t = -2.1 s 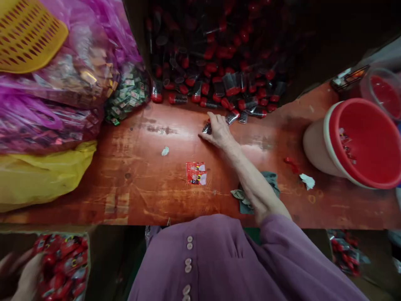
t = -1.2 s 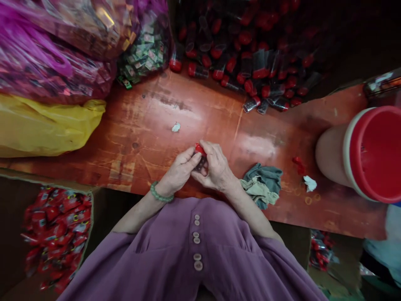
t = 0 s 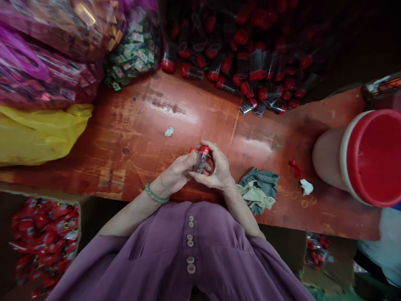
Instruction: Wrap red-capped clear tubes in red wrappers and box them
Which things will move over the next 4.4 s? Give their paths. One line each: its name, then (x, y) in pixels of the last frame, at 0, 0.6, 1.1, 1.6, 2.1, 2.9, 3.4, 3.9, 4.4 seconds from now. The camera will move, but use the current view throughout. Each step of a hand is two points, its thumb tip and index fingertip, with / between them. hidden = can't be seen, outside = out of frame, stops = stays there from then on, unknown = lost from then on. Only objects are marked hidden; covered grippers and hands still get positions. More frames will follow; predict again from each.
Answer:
clear tube with red cap: (202, 158) (203, 155) (202, 154) (200, 157) (201, 163) (200, 156) (201, 156) (231, 159) (237, 175)
left hand: (201, 154)/(210, 162) (212, 158)/(213, 160) (210, 157)/(207, 163) (206, 150)/(206, 158) (214, 179)/(215, 148) (214, 171)/(212, 140) (213, 163)/(215, 140) (198, 166)/(202, 141) (216, 242)/(212, 233)
right hand: (189, 175)/(200, 142) (200, 170)/(201, 147) (194, 169)/(199, 141) (193, 174)/(196, 144) (196, 176)/(200, 149) (200, 170)/(201, 142) (195, 170)/(205, 141) (225, 174)/(230, 143) (237, 173)/(235, 163)

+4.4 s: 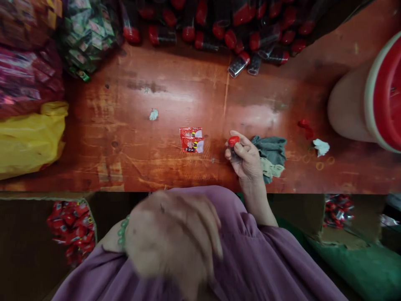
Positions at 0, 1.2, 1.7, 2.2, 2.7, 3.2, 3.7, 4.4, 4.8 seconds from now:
clear tube with red cap: (234, 146) (206, 154) (219, 144) (222, 148) (209, 157) (208, 164) (205, 159) (201, 150) (199, 145)
red printed wrapper sleeve: (192, 145) (193, 144) (194, 144) (192, 149) (191, 157) (193, 163) (186, 160) (184, 144) (183, 135)
left hand: (206, 214)/(206, 207) (191, 148)/(195, 146) (192, 150)/(194, 152) (194, 153)/(189, 155) (191, 159)/(189, 160) (194, 163)/(191, 162) (194, 164)/(196, 162) (194, 149)/(194, 151) (192, 144)/(191, 144)
right hand: (232, 144)/(231, 134) (202, 149)/(197, 149) (213, 148)/(211, 142) (215, 151)/(213, 146) (206, 162)/(199, 153) (204, 168)/(196, 162) (200, 165)/(197, 161) (196, 149)/(199, 145) (192, 147)/(194, 137)

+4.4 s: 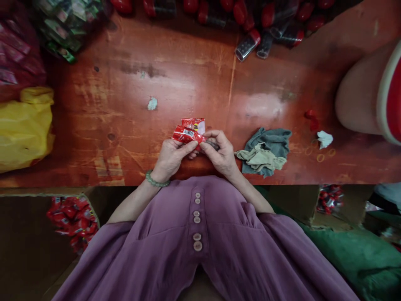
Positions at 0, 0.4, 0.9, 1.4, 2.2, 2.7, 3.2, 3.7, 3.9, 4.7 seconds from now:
clear tube with red cap: (206, 143) (203, 137) (201, 137) (196, 136) (190, 135) (187, 137) (180, 144) (175, 144) (173, 144) (175, 138)
red printed wrapper sleeve: (187, 136) (187, 127) (185, 124) (176, 126) (170, 117) (165, 119) (159, 129) (152, 130) (152, 134) (154, 125)
left hand: (198, 142)/(198, 144) (196, 137)/(194, 137) (198, 134)/(194, 132) (194, 132)/(193, 130) (182, 127)/(191, 122) (177, 133)/(181, 129) (173, 140)/(180, 136) (164, 140)/(169, 135) (167, 142)/(172, 134) (166, 137)/(168, 131)
right hand: (201, 142)/(203, 137) (195, 140)/(197, 129) (202, 143)/(200, 140) (194, 144)/(191, 136) (190, 137)/(187, 138) (186, 143)/(182, 132) (180, 150)/(177, 142) (175, 150)/(173, 145) (175, 151)/(174, 149) (175, 146)/(173, 140)

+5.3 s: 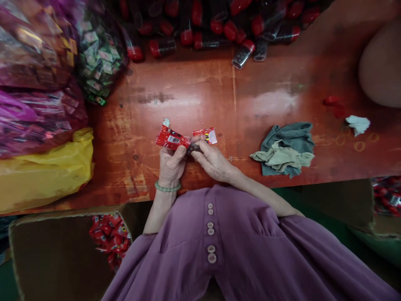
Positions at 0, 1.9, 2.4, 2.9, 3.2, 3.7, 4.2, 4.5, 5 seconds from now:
clear tube with red cap: (190, 147) (188, 165) hidden hidden hidden hidden hidden hidden hidden
red printed wrapper sleeve: (174, 140) (187, 166) hidden hidden hidden hidden hidden hidden hidden
clear tube with red cap: (243, 54) (243, 54) (243, 54) (243, 54) (243, 54) (243, 54) (242, 53) (242, 55) (250, 106)
pale green rag: (283, 158) (283, 158) (271, 154) (272, 155) (280, 159) (284, 158) (304, 156) stops
grey-blue rag: (289, 137) (289, 137) (289, 137) (289, 137) (292, 141) (286, 146) (295, 136) stops
left hand: (187, 146)/(188, 140) (197, 172)/(198, 167) unknown
right hand: (192, 153)/(187, 149) (196, 181)/(201, 171) (271, 158)/(278, 141) (275, 154)/(275, 162) (279, 150)/(276, 157) (287, 147)/(296, 155) (232, 63)/(239, 50) (235, 57)/(239, 54) (241, 112)/(245, 96)

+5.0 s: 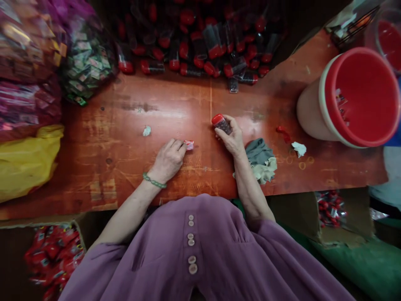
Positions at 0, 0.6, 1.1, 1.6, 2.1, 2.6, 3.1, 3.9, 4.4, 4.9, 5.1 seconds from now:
clear tube with red cap: (222, 125) (196, 141) (206, 149) (198, 164) (200, 170) (198, 167) (200, 166) (196, 157) (189, 154) (186, 153) (183, 153)
red printed wrapper sleeve: (187, 145) (184, 148) (182, 152) (186, 166) (184, 172) (182, 171) (183, 170) (178, 157) (174, 148) (173, 146) (169, 143)
left hand: (183, 148)/(187, 148) (178, 154)/(183, 150) (181, 160)/(180, 161) (185, 167)/(184, 167) (190, 173)/(193, 173) (190, 169)/(190, 173) (188, 167)/(190, 166) (180, 166)/(186, 161) (183, 154)/(185, 157) (182, 152)/(181, 151) (178, 149)/(181, 148)
right hand: (214, 129)/(218, 117) (196, 145)/(190, 137) (205, 153)/(204, 144) (199, 167)/(190, 162) (198, 174)/(186, 167) (194, 172)/(182, 165) (196, 170)/(186, 161) (195, 158)/(188, 151) (188, 157)/(184, 148) (189, 160)/(183, 146) (186, 161)/(179, 144)

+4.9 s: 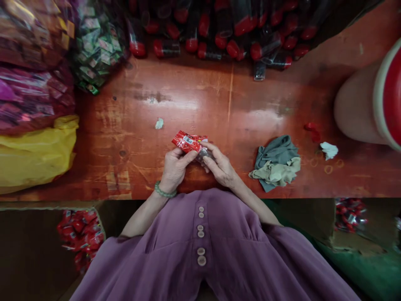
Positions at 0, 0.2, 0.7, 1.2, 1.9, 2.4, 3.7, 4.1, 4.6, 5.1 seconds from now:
red printed wrapper sleeve: (187, 142) (184, 140) (186, 138) (183, 143) (187, 136) (187, 136) (194, 140) (181, 145) (190, 138) (190, 137)
left hand: (197, 150)/(195, 147) (194, 147)/(196, 145) (199, 146)/(199, 144) (198, 148)/(197, 146) (200, 146)/(199, 147) (198, 142)/(198, 140) (204, 149)/(208, 145) (194, 152)/(197, 145) (201, 156)/(208, 141) (201, 149)/(204, 141)
right hand: (203, 158)/(197, 142) (201, 160)/(194, 141) (201, 158)/(196, 139) (199, 161)/(194, 143) (200, 153)/(196, 134) (200, 155)/(197, 138) (199, 162)/(198, 162) (195, 162)/(190, 154) (202, 157)/(196, 157) (203, 151)/(200, 156)

